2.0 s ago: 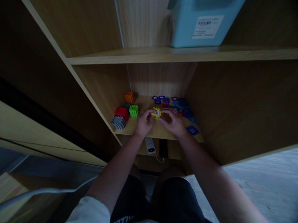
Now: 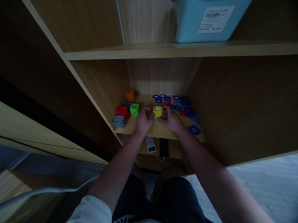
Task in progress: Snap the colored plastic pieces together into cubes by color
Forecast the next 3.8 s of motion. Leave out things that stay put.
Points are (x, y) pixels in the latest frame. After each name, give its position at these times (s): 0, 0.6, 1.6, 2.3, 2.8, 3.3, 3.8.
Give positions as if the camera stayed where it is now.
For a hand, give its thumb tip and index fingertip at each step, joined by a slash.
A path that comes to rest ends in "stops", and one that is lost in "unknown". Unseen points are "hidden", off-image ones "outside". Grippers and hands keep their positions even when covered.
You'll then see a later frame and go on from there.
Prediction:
yellow square plastic piece: (158, 109) (152, 105) (138, 97) stops
stack of yellow plastic pieces: (158, 112) (152, 108) (139, 99) stops
left hand: (150, 114)/(150, 110) (156, 126)/(154, 128) (156, 127)/(154, 129) (155, 126)/(154, 129) (156, 126)/(154, 129) (156, 126)/(154, 128) (154, 122)/(153, 125)
right hand: (158, 118)/(162, 107) (153, 113)/(156, 103) (141, 104)/(143, 96) unknown

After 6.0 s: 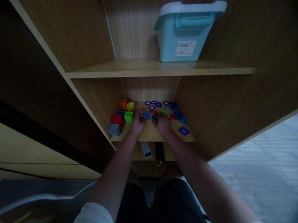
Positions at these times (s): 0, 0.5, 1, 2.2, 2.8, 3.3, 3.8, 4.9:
blue square plastic piece: (155, 118) (156, 118) (156, 119) (151, 118) (150, 119) stops
right hand: (153, 120)/(157, 117) (154, 118)/(157, 117) (152, 122)/(157, 117) (151, 121)/(153, 117) stops

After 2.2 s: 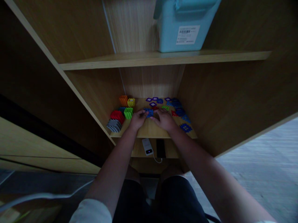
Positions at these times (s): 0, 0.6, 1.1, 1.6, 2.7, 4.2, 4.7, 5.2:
left hand: (149, 112)/(148, 115) (149, 116)/(147, 109) (149, 115)/(148, 110) (146, 113)/(147, 112) (147, 118)/(148, 116) (147, 119)/(148, 115) (146, 117)/(147, 114) (152, 118)/(152, 108)
right hand: (151, 117)/(153, 114) (155, 116)/(153, 116) (152, 118)/(150, 116) (152, 120)/(152, 117) (153, 119)/(152, 115) (166, 114)/(173, 110) (167, 114)/(172, 112) (158, 114)/(154, 110)

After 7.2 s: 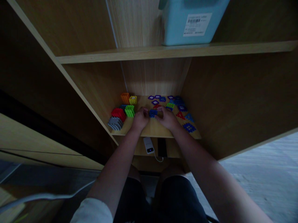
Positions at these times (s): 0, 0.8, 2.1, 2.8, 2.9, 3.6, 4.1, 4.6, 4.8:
blue square plastic piece: hidden hidden hidden hidden hidden (158, 104) (155, 111) stops
left hand: (147, 114)/(149, 111) (149, 117)/(149, 113) (148, 116)/(149, 113) (148, 116)/(150, 113) (148, 116)/(150, 113) (149, 113)/(150, 106) (151, 114)/(155, 112) (146, 113)/(148, 108) (146, 114)/(148, 110)
right hand: (156, 116)/(157, 109) (155, 117)/(155, 110) (168, 104)/(172, 105) (167, 105)/(173, 104) (168, 106)/(174, 104) (161, 104)/(163, 101) (156, 109)/(156, 109) (154, 112)/(157, 109) (153, 114)/(156, 110)

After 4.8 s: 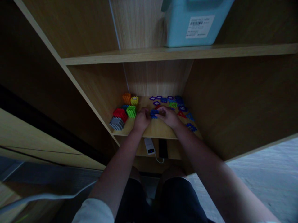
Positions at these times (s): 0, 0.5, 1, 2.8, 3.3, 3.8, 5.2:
blue square plastic piece: (179, 98) (179, 98) (179, 98) hidden (174, 92) (156, 109) (154, 112)
left hand: (147, 115)/(149, 111) (151, 118)/(150, 112) (150, 118)/(150, 113) (149, 117)/(151, 113) (149, 115)/(150, 112) (154, 113)/(154, 106) (148, 116)/(149, 109)

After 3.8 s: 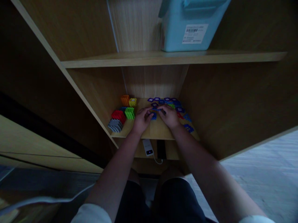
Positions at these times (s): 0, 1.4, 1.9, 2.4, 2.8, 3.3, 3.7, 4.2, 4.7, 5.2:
blue square plastic piece: (162, 102) (162, 102) (162, 102) (162, 102) (162, 102) (162, 102) (163, 103) (153, 108) (153, 112) (153, 113)
left hand: (153, 114)/(153, 108) (147, 118)/(148, 111) (147, 118)/(147, 111) (148, 118)/(148, 111) (147, 117)/(147, 111) (146, 117)/(147, 112) (147, 117)/(148, 111) (150, 114)/(151, 107) (151, 114)/(152, 111) (145, 113)/(147, 110)
right hand: (160, 111)/(157, 110) (155, 117)/(155, 112) (154, 118)/(155, 113) (154, 118)/(154, 113) (159, 110)/(158, 110) (158, 109)/(158, 106) (161, 108)/(160, 106) (156, 112)/(152, 109) (155, 114)/(154, 111) (155, 116)/(156, 112)

